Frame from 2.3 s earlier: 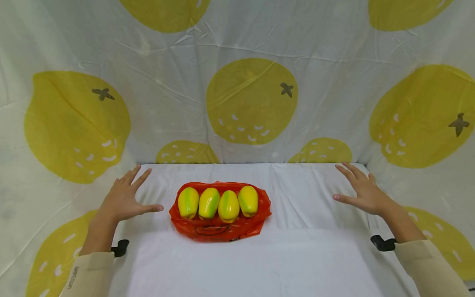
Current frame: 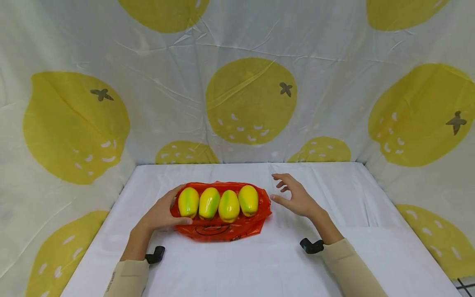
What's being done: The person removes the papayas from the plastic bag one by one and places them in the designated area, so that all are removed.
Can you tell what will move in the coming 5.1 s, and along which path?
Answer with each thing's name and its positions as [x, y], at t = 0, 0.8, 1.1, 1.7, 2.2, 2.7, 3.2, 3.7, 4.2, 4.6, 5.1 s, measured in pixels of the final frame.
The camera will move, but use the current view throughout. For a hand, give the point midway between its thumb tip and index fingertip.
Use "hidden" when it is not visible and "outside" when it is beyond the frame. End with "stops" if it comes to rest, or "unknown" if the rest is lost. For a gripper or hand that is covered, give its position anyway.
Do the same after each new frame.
yellow-green papaya: [249, 200] [249, 200] [249, 200] [249, 199] [248, 199] [249, 198] [250, 197] [255, 196] [263, 194] [269, 193] [276, 193]
right hand: [267, 187] [251, 190] [247, 195] [242, 198] [241, 200] [243, 199] [246, 198] [250, 197] [258, 194] [265, 193] [271, 194]

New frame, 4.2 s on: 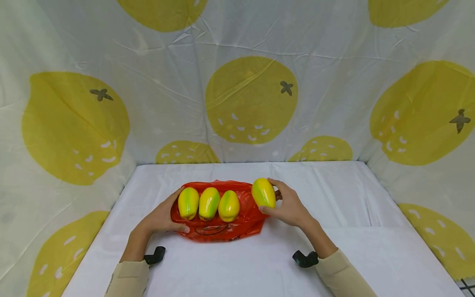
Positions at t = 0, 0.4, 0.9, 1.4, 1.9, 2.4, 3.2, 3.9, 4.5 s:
yellow-green papaya: [263, 194] [270, 192] [277, 193] [283, 197] [283, 200] stops
right hand: [259, 194] [265, 193] [272, 194] [279, 198] [279, 202] [277, 202] [281, 196] [279, 190] [267, 190]

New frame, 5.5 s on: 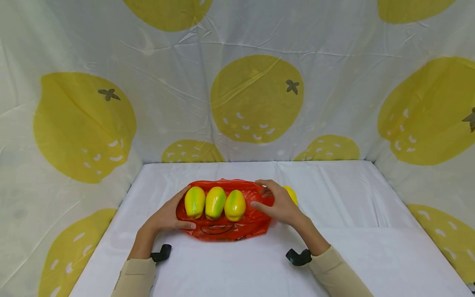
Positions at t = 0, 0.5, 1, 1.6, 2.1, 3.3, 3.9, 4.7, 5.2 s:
yellow-green papaya: [235, 205] [235, 205] [235, 205] [236, 205] [237, 203] [246, 199] [255, 196] [269, 193] [280, 194]
right hand: [249, 194] [236, 197] [231, 198] [228, 203] [229, 204] [238, 199] [248, 196] [263, 193] [273, 193]

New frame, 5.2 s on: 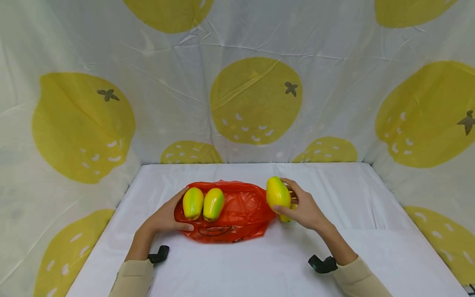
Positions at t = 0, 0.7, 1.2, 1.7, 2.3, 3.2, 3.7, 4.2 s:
yellow-green papaya: [278, 195] [292, 192] [303, 193] [308, 196] [308, 201] [307, 205] stops
right hand: [272, 194] [286, 191] [298, 193] [302, 195] [303, 198] [301, 203] [301, 202] [303, 200]

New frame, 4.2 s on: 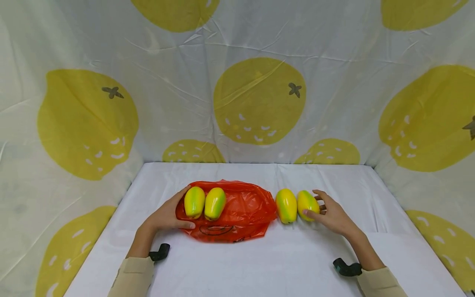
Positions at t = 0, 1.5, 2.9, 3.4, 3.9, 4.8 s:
right hand: [304, 201] [298, 184] [252, 184] [240, 187] [231, 191] [219, 195]

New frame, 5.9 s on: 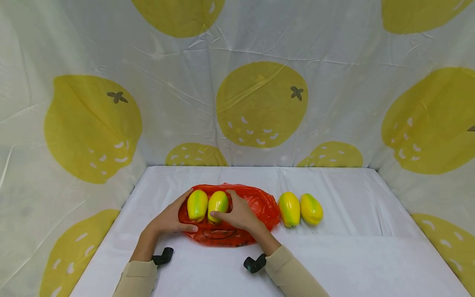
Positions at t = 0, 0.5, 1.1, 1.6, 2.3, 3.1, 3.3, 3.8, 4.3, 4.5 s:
yellow-green papaya: [217, 207] [218, 207] [220, 208] [223, 207] [231, 205] [247, 201] [251, 200] [261, 199] [271, 198] [275, 197]
right hand: [214, 202] [212, 204] [213, 205] [217, 203] [226, 200] [241, 196] [245, 195] [256, 193] [266, 193] [270, 193]

